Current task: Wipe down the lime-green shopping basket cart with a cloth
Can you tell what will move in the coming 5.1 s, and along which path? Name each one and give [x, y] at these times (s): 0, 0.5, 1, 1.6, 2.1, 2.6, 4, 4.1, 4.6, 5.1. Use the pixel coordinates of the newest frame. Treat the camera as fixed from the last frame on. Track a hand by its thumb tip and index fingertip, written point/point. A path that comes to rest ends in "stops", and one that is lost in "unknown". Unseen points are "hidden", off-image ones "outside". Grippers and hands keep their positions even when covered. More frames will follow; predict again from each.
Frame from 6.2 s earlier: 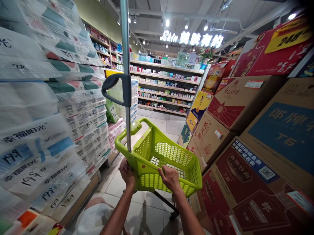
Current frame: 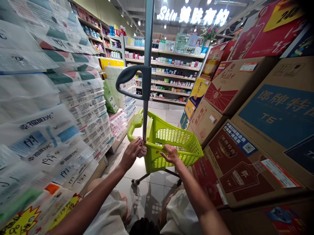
lime-green shopping basket cart: [166, 144] [167, 145] [169, 144] [169, 142] [166, 140] [163, 137] [158, 134] [158, 134] [159, 135] [161, 136]
small pink cloth: [142, 149] [140, 143] [145, 149] [146, 139] hidden hidden hidden [141, 140] [136, 132] [138, 133]
left hand: [140, 150]/[143, 147] [139, 144]/[142, 138] [144, 146]/[146, 144] [146, 144]/[141, 145] unknown
right hand: [160, 152]/[162, 150] [162, 149]/[165, 152] [165, 143]/[159, 142] [156, 142]/[155, 149] [158, 144]/[158, 152] [161, 144]/[161, 152] [163, 153]/[156, 151] [165, 155]/[158, 152] [170, 156]/[163, 154] [175, 157]/[166, 156]

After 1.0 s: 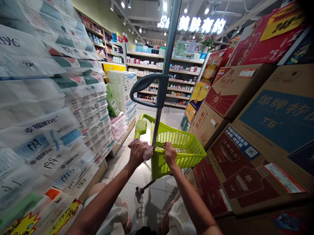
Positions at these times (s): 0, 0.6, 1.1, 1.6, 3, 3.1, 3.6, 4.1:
lime-green shopping basket cart: [171, 147] [172, 146] [169, 144] [165, 140] [161, 137] [161, 138] [162, 139] [163, 140]
small pink cloth: [147, 152] [149, 143] hidden hidden hidden [144, 144] [139, 135] [140, 137]
right hand: [167, 146]/[161, 145] [158, 146]/[157, 153] [160, 147]/[160, 155] [163, 147]/[163, 155] [166, 157]/[158, 154] [168, 158]/[161, 156] [173, 160]/[166, 158] [178, 160]/[169, 159]

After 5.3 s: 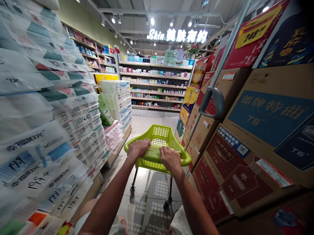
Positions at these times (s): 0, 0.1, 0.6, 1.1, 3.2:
small pink cloth: [136, 144] [146, 145] [139, 157] hidden [139, 142]
left hand: [149, 140]/[145, 147] [148, 144]/[144, 147] [145, 161]/[143, 156] unknown
right hand: [162, 149]/[163, 153] [160, 149]/[161, 153] [163, 152]/[164, 155] [170, 148]/[170, 150] [170, 151]/[168, 150]

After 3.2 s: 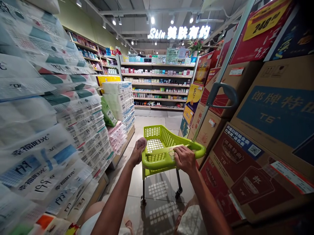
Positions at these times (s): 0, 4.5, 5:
right hand: [175, 153]/[172, 152] [172, 169]/[174, 177] [172, 167]/[174, 175]

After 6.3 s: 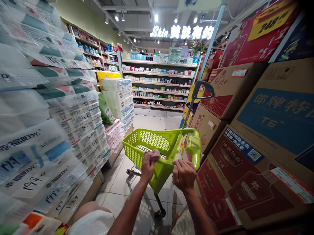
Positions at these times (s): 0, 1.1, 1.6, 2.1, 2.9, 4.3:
small pink cloth: [154, 155] [141, 156] [116, 156] [118, 156] hidden hidden
left hand: [150, 157]/[152, 154] [137, 159]/[140, 155] [117, 158]/[117, 154] [122, 159]/[119, 156] unknown
right hand: [175, 166]/[172, 164] [181, 167]/[178, 163] [179, 170]/[178, 164] [177, 173]/[176, 163] [190, 166]/[186, 161] [177, 173]/[177, 169]

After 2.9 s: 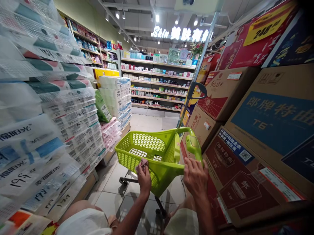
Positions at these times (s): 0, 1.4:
right hand: [184, 166]/[181, 161] [171, 172]/[172, 168]

